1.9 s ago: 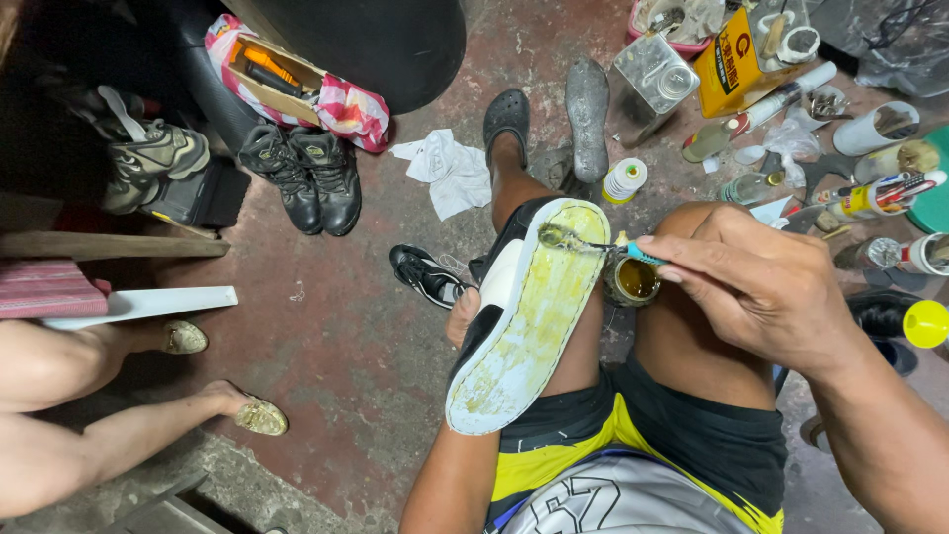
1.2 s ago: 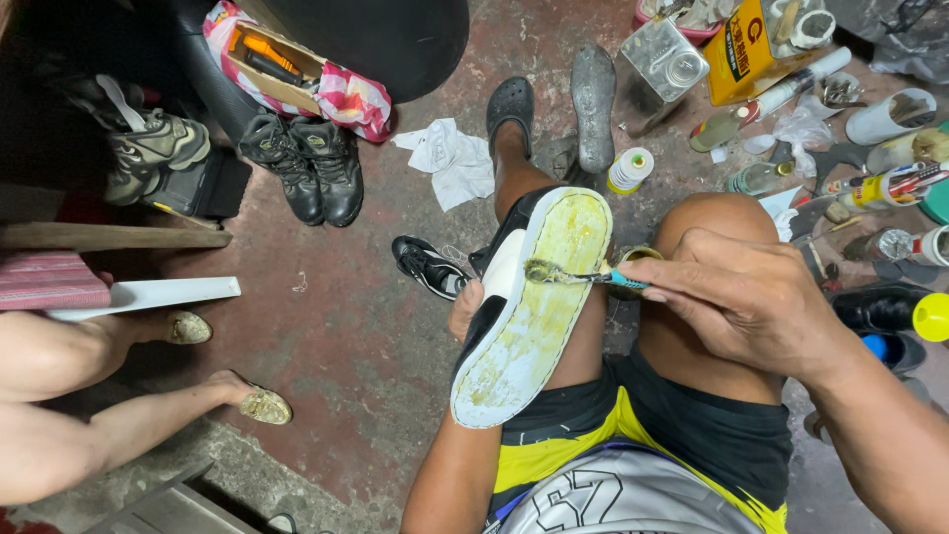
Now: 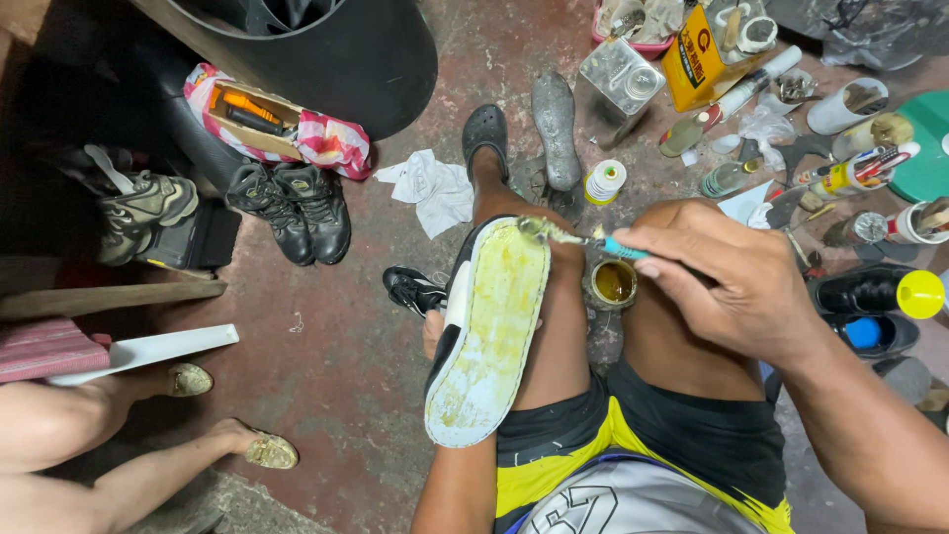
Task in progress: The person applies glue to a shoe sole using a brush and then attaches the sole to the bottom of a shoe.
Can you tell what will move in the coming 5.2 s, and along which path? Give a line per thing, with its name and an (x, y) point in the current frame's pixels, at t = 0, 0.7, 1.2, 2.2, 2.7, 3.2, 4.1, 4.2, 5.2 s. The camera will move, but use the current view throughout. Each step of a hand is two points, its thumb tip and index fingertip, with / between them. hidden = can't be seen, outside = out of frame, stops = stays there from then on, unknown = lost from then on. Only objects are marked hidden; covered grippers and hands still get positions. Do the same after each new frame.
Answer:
black and white sneaker with glue-coated sole: (486, 329) (483, 330) (502, 313) (466, 308) (472, 301) (507, 225) (513, 238) (515, 244) (517, 259)
teal-handled toothbrush: (614, 246) (649, 248) (575, 299) (708, 275) (635, 280) (773, 333) (564, 350) (575, 377) (580, 305)
left hand: (425, 315)/(489, 275) (421, 316)/(484, 269) (435, 306)/(500, 270) (409, 310)/(447, 257) (411, 297)/(462, 248) (437, 219)/(513, 177) (452, 231)/(526, 201) (452, 237)/(517, 196) (455, 253)/(519, 207)
right hand: (644, 263)/(624, 233) (683, 269)/(666, 232) (605, 314)/(579, 285) (735, 291)/(722, 266) (655, 284)/(674, 272) (807, 333)/(764, 313) (615, 362)/(573, 344) (617, 381)/(577, 357) (621, 320)/(588, 295)

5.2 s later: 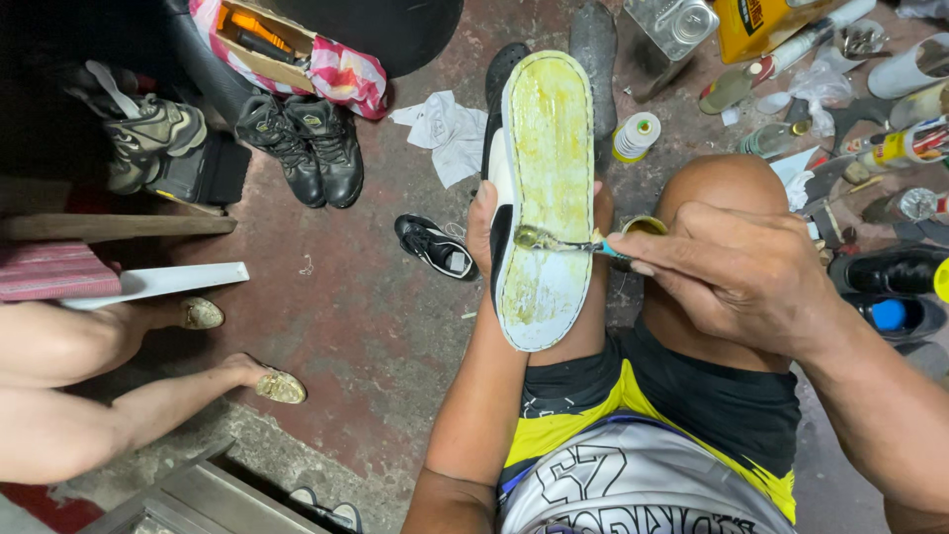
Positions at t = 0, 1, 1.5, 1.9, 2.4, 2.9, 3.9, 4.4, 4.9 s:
black and white sneaker with glue-coated sole: (543, 200) (517, 196) (527, 203) (556, 203) (543, 185) (547, 194) (553, 178) (532, 179) (535, 181)
teal-handled toothbrush: (608, 249) (748, 253) (671, 250) (683, 255) (729, 330) (637, 211) (603, 267) (691, 289) (652, 244)
left hand: (477, 190)/(548, 143) (462, 192)/(536, 149) (463, 193)/(529, 141) (492, 195)/(551, 144) (473, 172)/(549, 137) (483, 172)/(549, 132) (488, 155)/(550, 127) (468, 165)/(536, 131) (469, 165)/(547, 134)
right hand: (651, 268)/(619, 237) (772, 274)/(761, 240) (694, 258)/(688, 244) (713, 269)/(709, 241) (767, 321)/(733, 297) (670, 221)/(656, 194) (644, 276)/(618, 252) (726, 296)/(707, 270) (660, 249)/(694, 239)

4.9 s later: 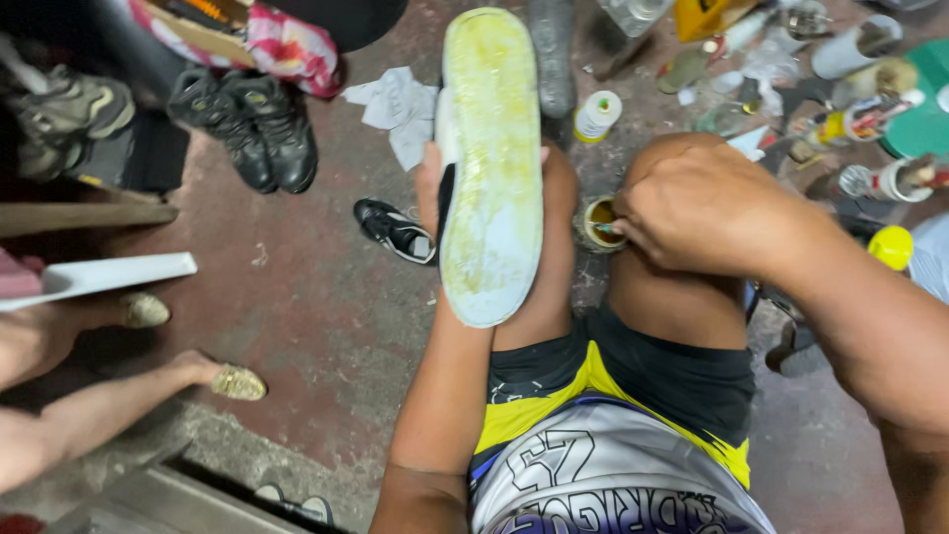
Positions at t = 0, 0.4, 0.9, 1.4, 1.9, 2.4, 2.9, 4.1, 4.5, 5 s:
teal-handled toothbrush: (612, 227) (732, 257) (722, 262) (576, 286) (571, 294) (574, 312) (566, 291) (572, 318) stops
left hand: (420, 150)/(501, 116) (412, 143)/(487, 105) (420, 144)/(488, 103) (427, 145)/(492, 107) (429, 142)/(488, 109) (420, 140)/(486, 111) (427, 145)/(488, 114) (416, 145)/(478, 114) stops
right hand: (620, 232)/(653, 220) (785, 253)/(750, 245) (766, 281)/(734, 252) (609, 314)/(585, 273) (606, 320)/(582, 286) (611, 333)/(585, 302) (596, 315)/(574, 280) (605, 337)/(583, 310) stops

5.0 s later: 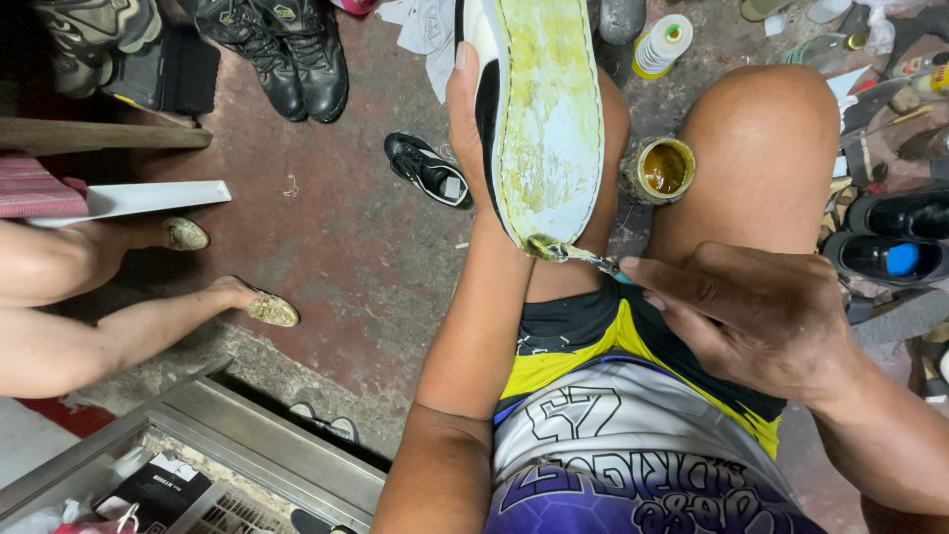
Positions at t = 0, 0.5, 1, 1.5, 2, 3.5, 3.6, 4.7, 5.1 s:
black and white sneaker with glue-coated sole: (541, 101) (529, 106) (549, 115) (547, 111) (551, 113) (527, 111) (531, 117) (519, 95) (523, 108)
teal-handled toothbrush: (617, 270) (640, 270) (625, 274) (610, 280) (606, 251) (645, 317) (726, 295) (820, 250) outside
left hand: (458, 60)/(530, 23) (449, 62)/(528, 33) (465, 67)/(549, 45) (462, 67)/(550, 42) (474, 75)/(555, 42) (454, 73)/(533, 36) (453, 74)/(534, 33) (439, 77)/(530, 34) (449, 83)/(532, 33)
right hand: (658, 294)/(634, 264) (685, 296)/(663, 264) (662, 301)/(643, 259) (653, 301)/(627, 271) (647, 281)/(623, 244) (698, 340)/(670, 311) (755, 314)/(735, 274) (892, 245)/(835, 215) outside

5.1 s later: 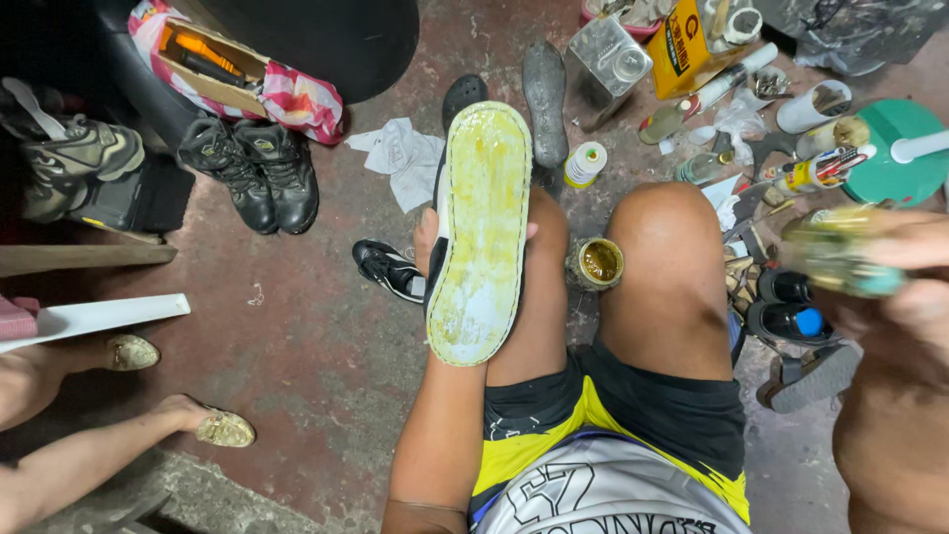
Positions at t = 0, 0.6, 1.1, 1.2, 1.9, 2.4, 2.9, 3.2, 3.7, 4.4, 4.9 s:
black and white sneaker with glue-coated sole: (479, 233) (488, 232) (478, 219) (478, 217) (478, 216) (481, 216) (486, 217) (494, 218) (484, 219) (489, 216) (494, 221)
teal-handled toothbrush: (863, 267) (595, 260) (580, 336) (576, 350) (580, 361) (587, 299) (587, 355) (567, 288) (691, 315) (683, 273) (839, 289)
left hand: (418, 217)/(482, 180) (428, 217)/(489, 177) (418, 205)/(473, 166) (420, 207)/(469, 167) (420, 201)/(479, 172) (425, 205)/(485, 169) (426, 199)/(488, 170) (435, 209)/(492, 173) (422, 205)/(487, 177) (423, 207)/(493, 178) (430, 212)/(496, 175)
right hand: (840, 305)/(811, 270) (637, 291)/(613, 254) (620, 368)/(595, 332) (623, 367)/(589, 340) (620, 383)/(594, 348) (638, 328)/(606, 298) (614, 378)/(595, 346) (605, 316)/(580, 293) (727, 340)/(697, 292) (710, 284)/(686, 276) (791, 306)/(765, 274)

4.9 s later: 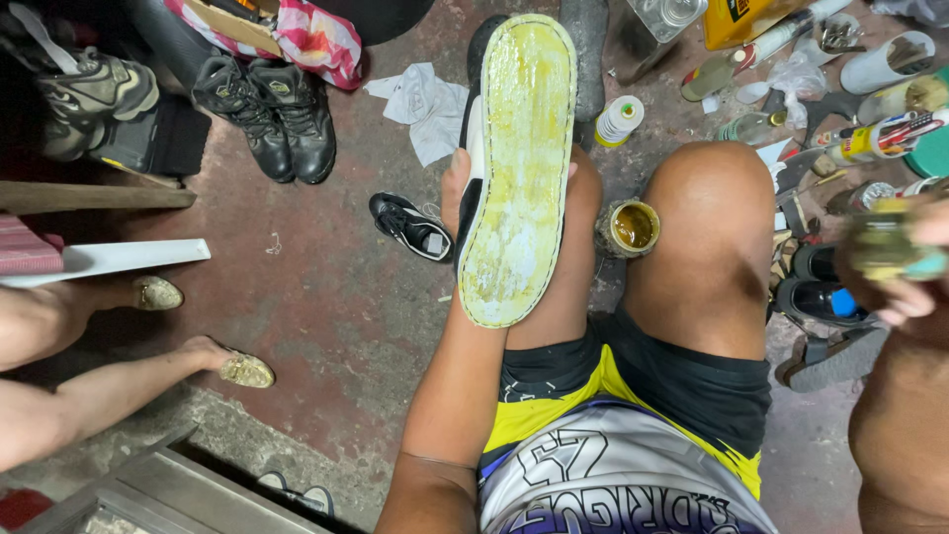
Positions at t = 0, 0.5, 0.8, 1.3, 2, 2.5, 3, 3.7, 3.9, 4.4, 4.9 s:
black and white sneaker with glue-coated sole: (517, 169) (509, 166) (514, 164) (521, 161) (517, 161) (514, 156) (507, 155) (518, 181) (501, 179) (502, 187) (490, 192)
teal-handled toothbrush: (910, 255) (598, 258) (595, 240) (610, 264) (575, 262) (573, 315) (576, 341) (591, 185) (587, 285) (608, 147) (593, 242)
left hand: (449, 157)/(522, 118) (444, 153)/(513, 113) (450, 152)/(525, 117) (459, 150)/(521, 118) (454, 143)/(521, 108) (452, 145)/(517, 107) (444, 138)/(516, 108) (458, 159)/(529, 118) (441, 156)/(513, 123) (442, 159)/(520, 135) (438, 161)/(501, 130)
right hand: (848, 273)/(823, 236) (634, 287)/(609, 251) (632, 274)/(609, 240) (644, 291)/(619, 251) (607, 280)/(581, 251) (624, 339)/(585, 309) (615, 352)/(587, 328) (623, 217)/(609, 180) (628, 307)/(593, 275) (660, 186)/(628, 144) (661, 265)/(600, 235)

